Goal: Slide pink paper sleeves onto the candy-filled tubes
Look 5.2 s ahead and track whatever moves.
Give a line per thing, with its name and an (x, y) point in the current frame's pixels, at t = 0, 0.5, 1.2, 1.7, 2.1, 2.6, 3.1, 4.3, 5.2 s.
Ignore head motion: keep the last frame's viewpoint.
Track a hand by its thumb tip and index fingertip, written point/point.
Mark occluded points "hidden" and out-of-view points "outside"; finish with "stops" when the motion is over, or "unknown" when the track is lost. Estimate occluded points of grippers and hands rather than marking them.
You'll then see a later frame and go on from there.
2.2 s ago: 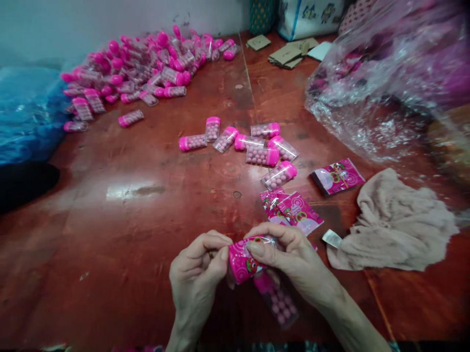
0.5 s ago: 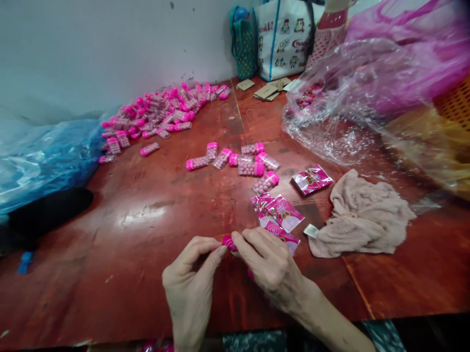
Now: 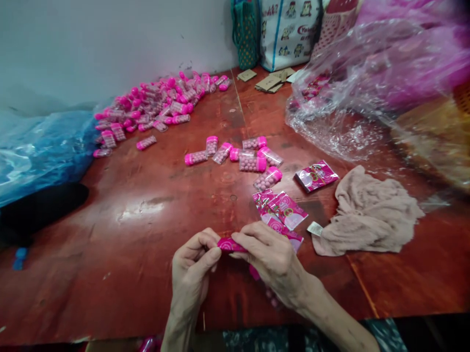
pink printed sleeve: (233, 245) (240, 242) (242, 242) (234, 240) (235, 247) (238, 240) (233, 242) (220, 245) (271, 222)
left hand: (222, 249)/(218, 256) (222, 242)/(221, 250) (225, 245)/(221, 239) (222, 245)/(223, 248) (218, 249)/(216, 254) (217, 245)/(221, 242) (214, 242)/(214, 249) (221, 238)/(212, 227) unknown
right hand: (238, 250)/(231, 242) (235, 256)/(224, 251) (237, 246)/(233, 237) (244, 245)/(234, 236) (236, 249)/(227, 240) (234, 243)/(226, 233) (234, 251)/(223, 231) (237, 252)/(229, 228) (289, 231)/(286, 233)

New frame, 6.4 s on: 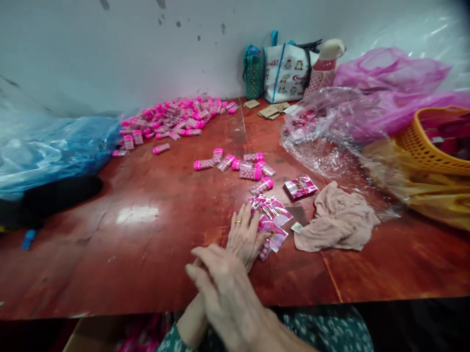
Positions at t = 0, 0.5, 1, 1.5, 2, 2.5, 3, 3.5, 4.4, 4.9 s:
pink printed sleeve: (274, 235) (274, 235) (274, 235) (267, 230) (264, 229) (262, 227) (262, 227) (262, 232) (264, 235) (258, 232)
clear candy tube with pink cap: (263, 248) (259, 243) (218, 246) (229, 208) (225, 204) stops
beige cloth rag: (340, 220) (340, 220) (340, 220) (340, 220) (338, 213) (342, 209) (339, 208) (339, 214) stops
left hand: (267, 231)/(260, 212) (265, 261)/(260, 225) (225, 249)/(222, 236) (232, 212)/(234, 204) (299, 231)/(294, 225) (308, 224)/(306, 229) (271, 206)/(280, 208) (243, 227)/(251, 227) (265, 225)/(265, 229) (256, 215)/(255, 232)
right hand: (186, 279)/(187, 256) (301, 216)/(296, 214) unknown

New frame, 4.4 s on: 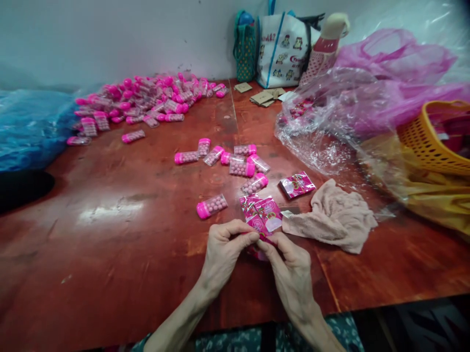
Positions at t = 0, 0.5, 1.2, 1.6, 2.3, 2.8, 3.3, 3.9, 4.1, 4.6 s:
pink printed sleeve: (258, 242) (251, 240) (255, 236) (260, 234) (249, 247) (241, 243) (238, 242) (195, 254) (191, 254) (196, 252)
clear candy tube with pink cap: (212, 206) (212, 206) (212, 206) (212, 206) (212, 206) (212, 206) (212, 206) (208, 208) (224, 205) (229, 235)
left hand: (260, 234)/(260, 240) (250, 223)/(248, 243) (245, 226)/(254, 227) (248, 236)/(256, 231) (256, 242)/(260, 233) (243, 237)/(249, 225) (236, 236)/(244, 225) (193, 244)/(192, 234) (190, 246)/(186, 234) (197, 245)/(193, 233)
right hand: (261, 242)/(258, 253) (259, 239)/(258, 238) (270, 232)/(263, 240) (275, 230)/(272, 252) (268, 235)/(258, 224) (260, 243)/(265, 244) (256, 249)/(263, 236) (215, 210)/(210, 207) (230, 214)/(224, 214) (242, 234)/(226, 214)

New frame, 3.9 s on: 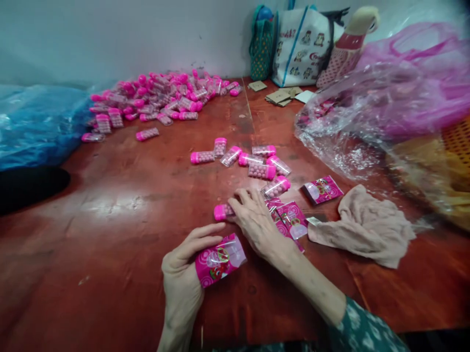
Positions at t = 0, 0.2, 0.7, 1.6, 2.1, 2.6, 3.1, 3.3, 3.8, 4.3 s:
pink printed sleeve: (220, 260) (215, 260) (221, 257) (230, 271) (238, 270) (240, 239) (238, 225) (241, 229) (238, 234) (238, 229)
clear candy tube with pink cap: (228, 210) (246, 208) (256, 241) (271, 266) (275, 269) (275, 248) (265, 252) (267, 251) (267, 256) (264, 251)
left hand: (219, 250)/(220, 240) (217, 252)/(214, 240) (223, 252)/(220, 239) (236, 259)/(239, 251) (243, 260)/(246, 253) (228, 240)/(239, 231) (248, 235)/(256, 229) (247, 238)/(259, 229) (251, 244)/(262, 235) (247, 242)/(254, 232)
right hand: (237, 213)/(231, 209) (254, 219)/(248, 218) (273, 242)/(254, 219) (258, 283)/(255, 261) (263, 287)/(252, 259) (261, 260)/(259, 237) (252, 255)/(258, 261) (249, 256)/(253, 264) (252, 263)/(247, 245) (250, 258)/(242, 240)

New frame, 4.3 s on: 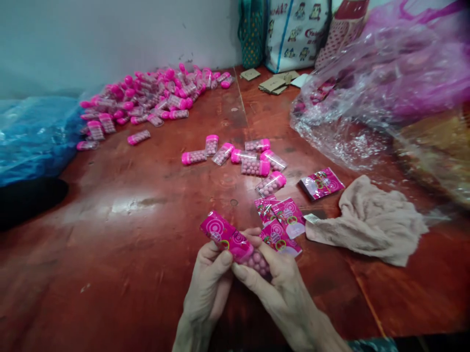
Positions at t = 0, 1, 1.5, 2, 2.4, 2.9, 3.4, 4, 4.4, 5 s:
pink printed sleeve: (225, 236) (239, 241) (248, 238) (253, 235) (256, 237) (284, 244) (294, 238) (313, 241) (302, 244) (289, 237)
clear candy tube with pink cap: (253, 258) (260, 268) (270, 267) (273, 263) (265, 273) (282, 282) (276, 273) (285, 273) (293, 278) (283, 274)
left hand: (233, 251)/(242, 237) (241, 255)/(252, 248) (253, 259)/(260, 257) (263, 262)/(269, 262) (263, 260)/(259, 254) (291, 271)/(288, 273) (297, 272)/(293, 272) (296, 278)/(295, 278) (293, 280)/(294, 282) (285, 274)/(286, 275)
right hand: (238, 267)/(231, 246) (254, 275)/(249, 292) (267, 270)/(264, 290) (266, 265)/(259, 284) (282, 258)/(273, 253) (284, 239)/(277, 264) (285, 251)/(274, 260) (305, 250)/(284, 248) (298, 262)/(279, 273) (288, 264)/(271, 284)

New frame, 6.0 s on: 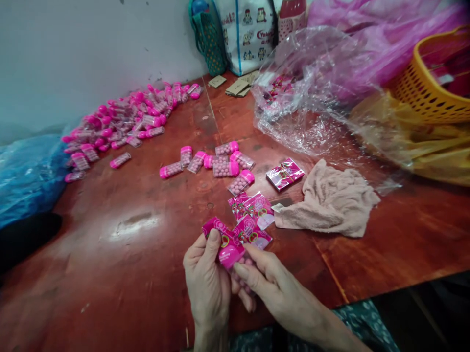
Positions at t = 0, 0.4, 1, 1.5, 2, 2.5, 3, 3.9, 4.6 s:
pink printed sleeve: (222, 242) (219, 239) (238, 231) (222, 231) (226, 243) (226, 245) (234, 252) (237, 258) (235, 257)
clear candy tube with pink cap: (239, 265) (237, 260) (239, 283) (234, 282) (241, 279) (248, 275) (255, 271) (258, 276) hidden
left hand: (219, 229)/(223, 241) (215, 230)/(219, 238) (237, 222)/(242, 216) (220, 228)/(224, 227) (222, 234)/(224, 231) (225, 239)/(227, 235) (223, 253)/(213, 246) (210, 258)/(224, 256) (224, 252)/(216, 247)
right hand: (238, 264)/(233, 279) (238, 271)/(230, 266) (229, 287)/(238, 306) (235, 290)/(235, 292) (248, 255)/(241, 239) (246, 255)/(235, 246) (253, 248)/(241, 249) (252, 244)/(242, 252) (249, 247)/(240, 252)

